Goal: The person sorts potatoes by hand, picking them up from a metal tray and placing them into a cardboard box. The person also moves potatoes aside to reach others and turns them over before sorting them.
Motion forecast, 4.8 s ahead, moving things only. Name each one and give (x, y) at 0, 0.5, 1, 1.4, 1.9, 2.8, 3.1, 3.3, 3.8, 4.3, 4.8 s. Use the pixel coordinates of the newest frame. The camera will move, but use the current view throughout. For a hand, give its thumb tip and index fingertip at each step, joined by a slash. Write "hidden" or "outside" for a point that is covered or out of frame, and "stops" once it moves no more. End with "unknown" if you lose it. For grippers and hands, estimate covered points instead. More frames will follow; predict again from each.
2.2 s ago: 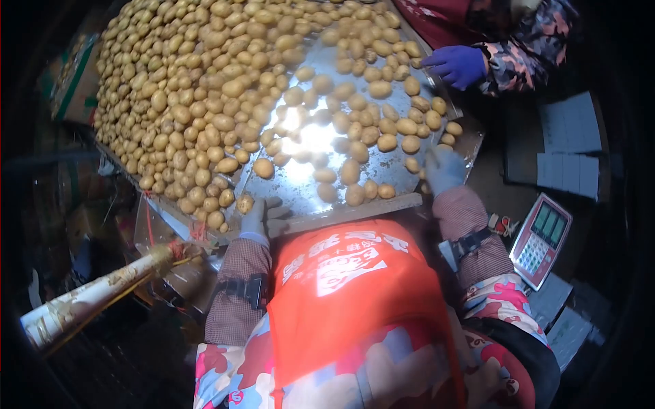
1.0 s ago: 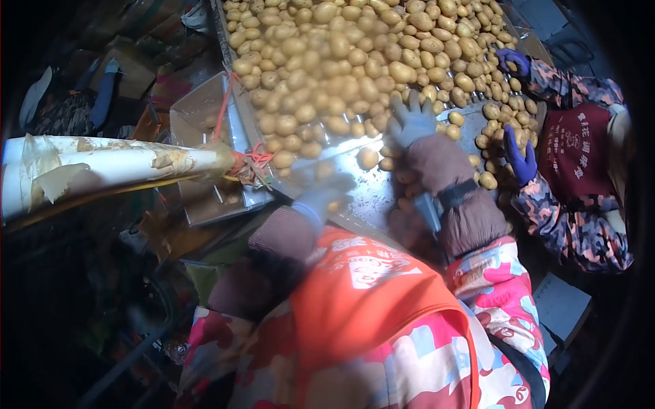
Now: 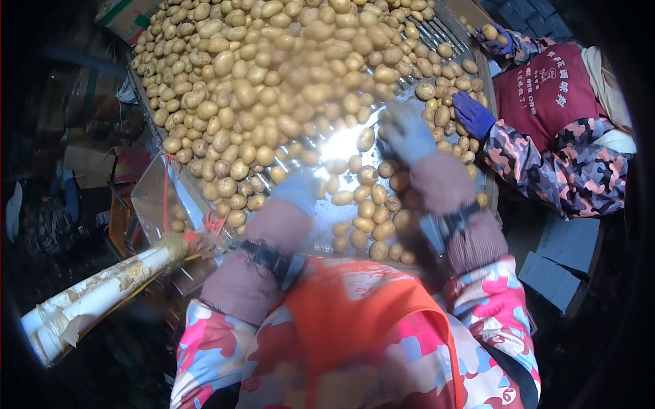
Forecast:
bunch of small yellow potatoes: (319, 189) (308, 201) (281, 204) hidden hidden (304, 263) (283, 285) (259, 299) hidden hidden hidden
round blemished potato: hidden hidden hidden hidden hidden hidden hidden (375, 206) (294, 231) (284, 224) (273, 218)
left hand: (319, 185)/(311, 178) (315, 200)/(307, 189) (288, 194)/(292, 185) (299, 163)/(293, 154) (291, 172)/(283, 159) (300, 242)/(307, 241) (273, 268)/(287, 270) (244, 289)/(257, 286) (220, 333)/(224, 328) (169, 280)/(177, 275) (296, 240)/(311, 250)
right hand: (387, 131)/(385, 111) (381, 148)/(379, 136) (376, 167)/(375, 140) (385, 239)/(379, 223) (394, 250)/(391, 235) (416, 176)/(403, 155) (393, 184)/(396, 163) (373, 218)/(372, 199) (279, 263)/(273, 245) (271, 264)/(266, 257) (382, 258)/(384, 243)

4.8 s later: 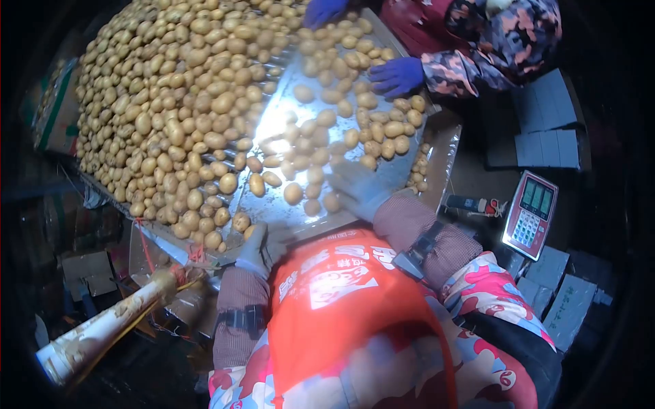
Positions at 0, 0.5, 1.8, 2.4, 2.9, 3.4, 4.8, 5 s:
oval tan potato: hidden hidden (309, 190) (278, 212) (259, 221) (257, 201) stops
left hand: (259, 223)/(280, 226) (260, 209)/(281, 212) (299, 177)/(322, 170) (286, 218)/(261, 191) (268, 221)/(246, 202) (265, 204)/(243, 195) (267, 203)/(248, 192) (269, 203)/(249, 193)
right hand: (343, 195)/(334, 180) (388, 107)/(394, 90) (338, 168)/(328, 156) (315, 177)/(302, 164) (308, 202)/(294, 187) (381, 93)/(375, 78) (305, 180)/(293, 157) (352, 191)/(344, 166)

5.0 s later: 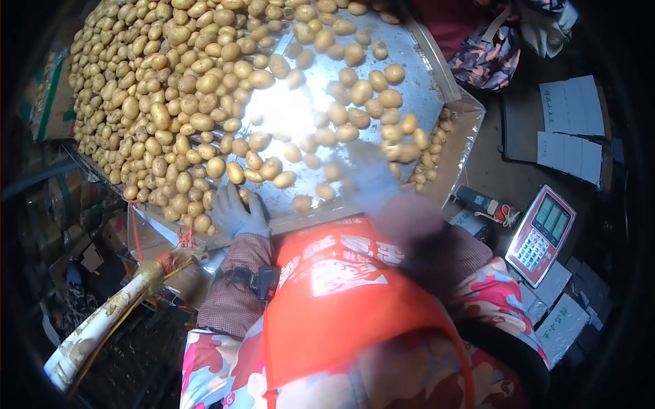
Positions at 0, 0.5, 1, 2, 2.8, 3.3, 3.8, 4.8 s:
oval tan potato: (244, 194) (241, 196) (240, 196) (256, 216) (277, 202) (269, 233) (260, 234) (202, 310)
left hand: (252, 193)/(232, 182) (250, 194)/(230, 183) (247, 194)/(228, 183) (236, 201)/(267, 195) (276, 174)/(291, 170) (258, 207)/(283, 202) (258, 216)/(266, 196) (179, 305)/(184, 290)
right hand: (343, 186)/(336, 158) (315, 183)/(301, 161) (334, 87)/(340, 81) (361, 42)/(374, 38) (420, 210)/(421, 199) (324, 57)/(326, 42) (276, 119)/(275, 97) (270, 218)/(248, 216)

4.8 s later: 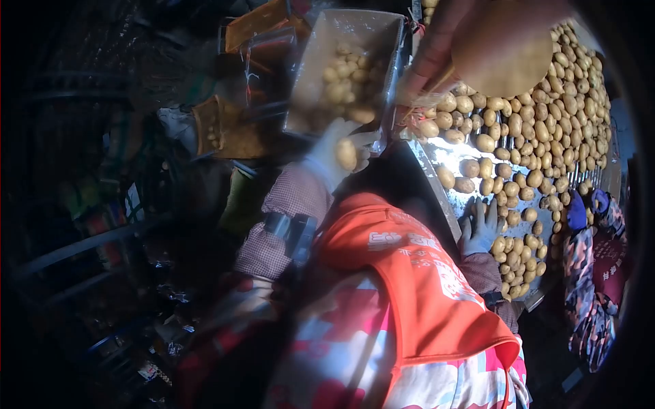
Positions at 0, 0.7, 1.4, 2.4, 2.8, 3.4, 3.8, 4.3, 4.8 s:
large yellow potato: hidden hidden hidden hidden hidden (516, 266) (532, 249) (332, 118) hidden
left hand: (343, 119)/(365, 123) (250, 116)/(250, 110) (435, 177)/(431, 187) (479, 193)/(470, 207) (481, 194)/(472, 209) (480, 191)/(471, 206) (494, 204)/(489, 218) (317, 106)/(330, 107) (466, 174)/(466, 176)
right hand: (476, 221)/(478, 202) (469, 226)/(481, 206) (488, 244)/(504, 237) (533, 284)/(536, 283) (516, 235)/(531, 226) (511, 284)/(520, 276) (527, 249)/(528, 243) (532, 191)/(542, 177) (490, 183)/(491, 170)

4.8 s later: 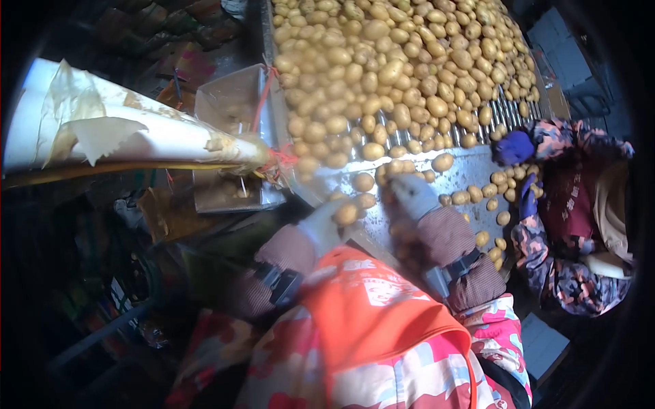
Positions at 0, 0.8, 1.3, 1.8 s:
oval yellow potato: (346, 215) (273, 215) (237, 215) hidden
left hand: (345, 198)/(353, 197) (152, 225)/(158, 216) (236, 199)/(247, 198) (254, 204)/(270, 209)
right hand: (392, 190)/(390, 175) (406, 166)/(405, 149) (359, 233)/(353, 213) (430, 133)/(433, 111)

